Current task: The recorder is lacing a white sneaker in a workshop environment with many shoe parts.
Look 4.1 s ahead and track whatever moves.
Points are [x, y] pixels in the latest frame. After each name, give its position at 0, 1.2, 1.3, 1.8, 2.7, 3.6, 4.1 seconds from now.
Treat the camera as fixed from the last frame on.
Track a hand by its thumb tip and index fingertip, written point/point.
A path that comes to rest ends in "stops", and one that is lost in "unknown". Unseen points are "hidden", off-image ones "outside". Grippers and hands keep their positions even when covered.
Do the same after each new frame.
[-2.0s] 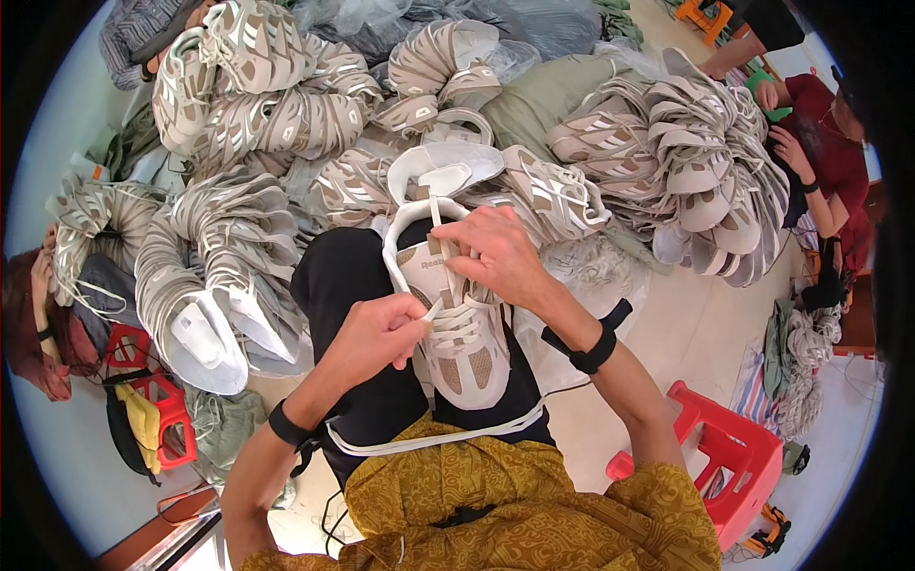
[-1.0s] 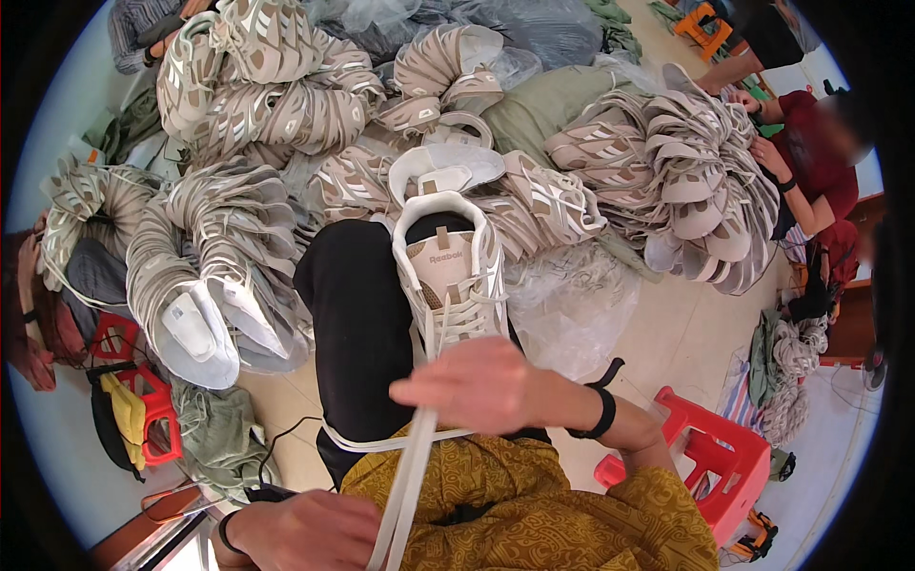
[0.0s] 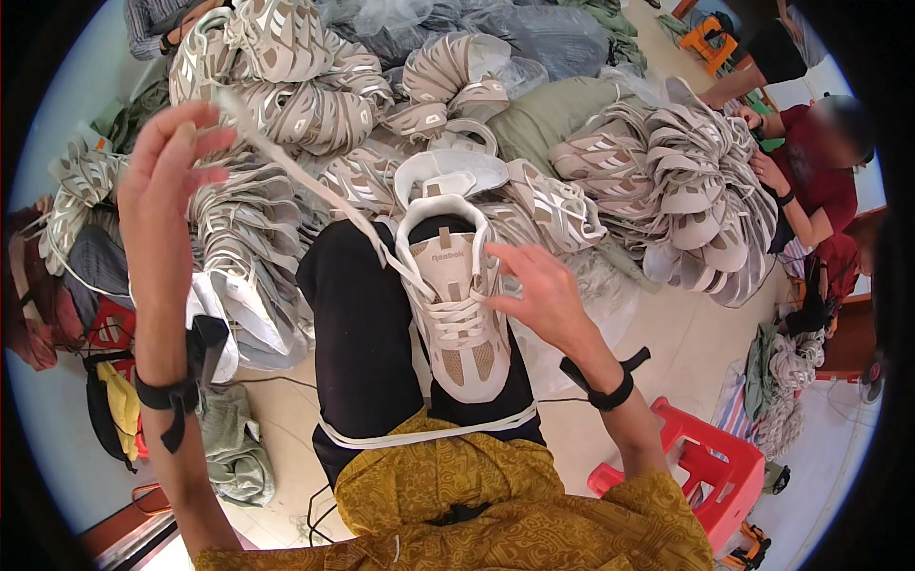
white flat shoelace: [369, 236] [458, 254] [404, 234] [455, 288] [466, 307] [489, 345] [478, 414]
left hand: [182, 120]/[207, 101] [346, 158]/[381, 162] [248, 111]/[269, 106] [434, 300]/[442, 285] [465, 344]/[467, 332] [487, 428]/[475, 418] [518, 524]/[516, 508]
right hand: [498, 292]/[491, 250] [530, 333]/[499, 258] [567, 296]/[549, 215] [471, 309]/[453, 294] [493, 345]/[488, 338] [506, 336]/[511, 333] [514, 411]/[521, 408]

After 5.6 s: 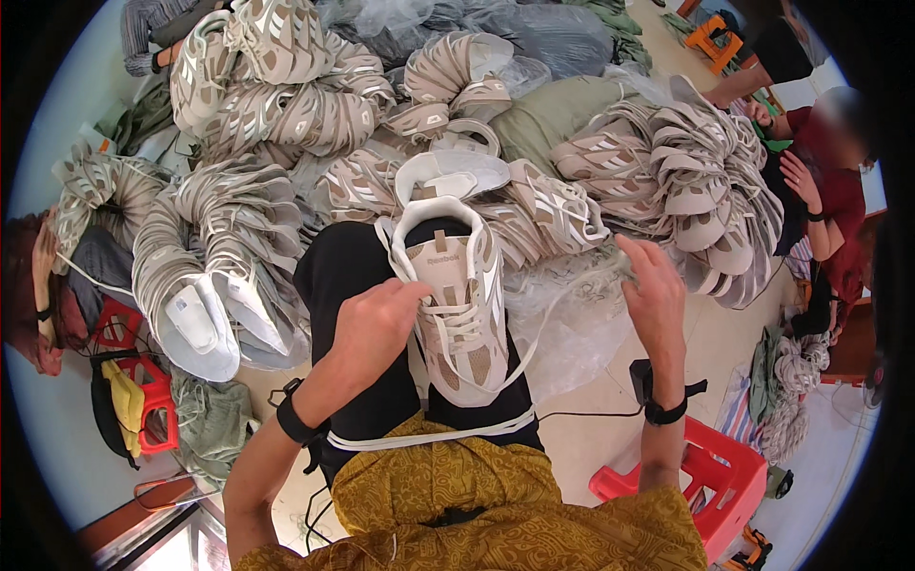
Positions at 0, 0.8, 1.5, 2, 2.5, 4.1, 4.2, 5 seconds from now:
white flat shoelace: [465, 328] [440, 304] [427, 307] [430, 306] [442, 316] [453, 345] [454, 345] [455, 338]
left hand: [417, 304]/[425, 293] [415, 291]/[428, 267] [425, 286]/[435, 271] [427, 291]/[436, 279] [434, 347]/[439, 330] [416, 346]/[413, 358] [422, 346]/[418, 359] [459, 481]/[448, 474]
right hand: [625, 280]/[619, 249] [438, 314]/[418, 287] [436, 332]/[428, 324] [421, 339]/[412, 339] [449, 362]/[442, 358] [431, 454]/[431, 461] [432, 456]/[432, 463] [429, 410]/[419, 405]

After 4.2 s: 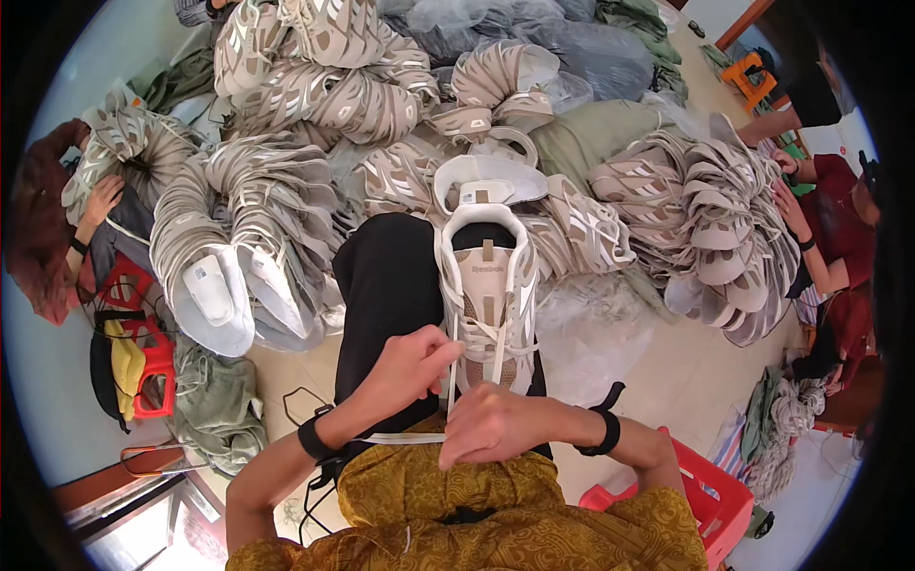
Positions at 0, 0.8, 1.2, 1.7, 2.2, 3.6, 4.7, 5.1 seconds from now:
white flat shoelace: [489, 350] [492, 343] [474, 362] [469, 362] [460, 314] [498, 297] [491, 287] [485, 302]
left hand: [456, 347]/[448, 359] [481, 482]/[471, 474] [438, 389]/[457, 371] [432, 374]/[450, 368] [383, 126]/[353, 151] [472, 302]/[468, 302] [472, 308]/[467, 300] [464, 299]/[460, 293]
right hand: [455, 456]/[455, 463] [455, 411]/[447, 405] [481, 535]/[465, 529] [498, 366]/[475, 348] [496, 353]/[478, 345] [546, 228]/[531, 210] [502, 329]/[495, 321] [522, 316]/[508, 309]

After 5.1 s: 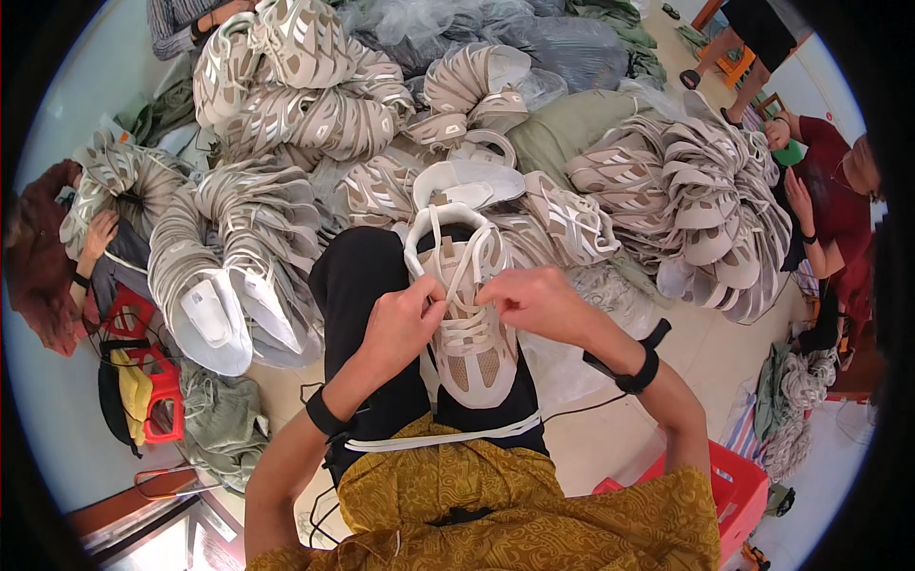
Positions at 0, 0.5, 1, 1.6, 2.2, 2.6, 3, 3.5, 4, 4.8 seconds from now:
white and beige sneaker upper: [463, 305] [462, 301] [462, 309] [460, 303] [459, 300] [457, 297] [458, 289] [461, 289] [460, 298] [485, 301]
white flat shoelace: [460, 304] [457, 286] [457, 296] [455, 293] [457, 273] [453, 273] [450, 272] [461, 302] [511, 328] [515, 322]
left hand: [440, 303]/[435, 298] [448, 301]/[444, 295] [444, 302]/[443, 297] [441, 300]/[439, 295] [427, 300]/[424, 298] [424, 294]/[422, 291] [429, 297]/[427, 294] [431, 297]/[431, 294] [420, 296]/[419, 293] [524, 475]/[528, 470]
right hand: [498, 315]/[482, 309] [477, 330]/[477, 323] [476, 319]/[465, 312] [474, 334]/[468, 323] [445, 330]/[436, 324] [452, 333]/[449, 324] [449, 333]/[442, 327] [484, 365]/[472, 356] [592, 371]/[598, 368] [517, 337]/[518, 331]

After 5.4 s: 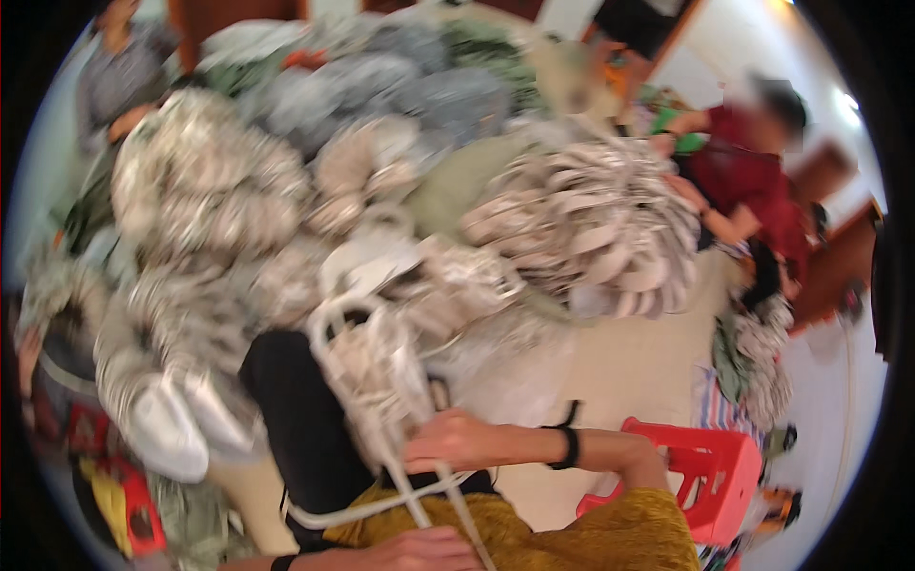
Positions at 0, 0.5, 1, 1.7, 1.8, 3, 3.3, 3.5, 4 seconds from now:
white and beige sneaker upper: [375, 388] [375, 388] [375, 388] [376, 384] [376, 384] [379, 384] [377, 375] [367, 363] [370, 358]
white flat shoelace: [400, 471] [379, 452] [381, 452] [382, 400] [382, 400] [380, 395] [372, 404] [369, 371] [384, 360]
left hand: outside outside outside [355, 410]/[357, 399] [357, 411]/[358, 400] [368, 422]/[367, 409] [376, 448]/[371, 443] [403, 455]/[401, 443] [332, 433]/[338, 421]
right hand: [416, 471]/[415, 460] [462, 468]/[454, 464] [490, 410]/[482, 396] [447, 380]/[422, 359] [434, 387]/[407, 366] [392, 436]/[365, 408] [367, 418]/[346, 393] [357, 427]/[341, 404] [345, 421]/[334, 425]

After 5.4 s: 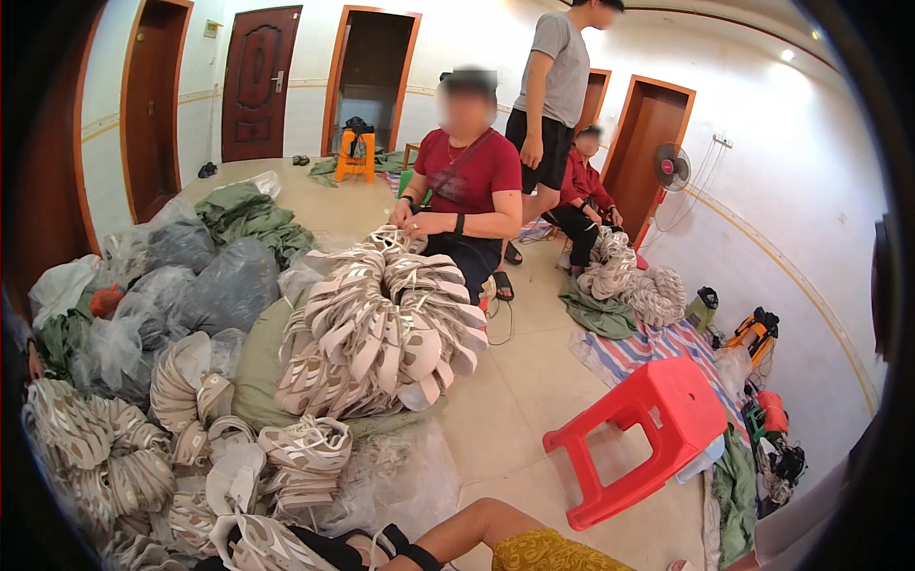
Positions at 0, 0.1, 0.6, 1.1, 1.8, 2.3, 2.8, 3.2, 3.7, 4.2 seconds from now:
white and beige sneaker upper: [269, 548] [269, 548] [269, 548] [269, 548] [269, 548] [269, 548] [269, 548] [275, 565] [286, 562] [288, 567]
white flat shoelace: [289, 551] [291, 550] outside outside outside outside [243, 556] [266, 562] [252, 562] outside
left hand: outside outside outside outside outside outside [169, 559]/[165, 532] outside outside unknown
right hand: outside outside outside outside outside/[310, 556] [353, 565]/[310, 562] [254, 503]/[222, 466] outside outside outside

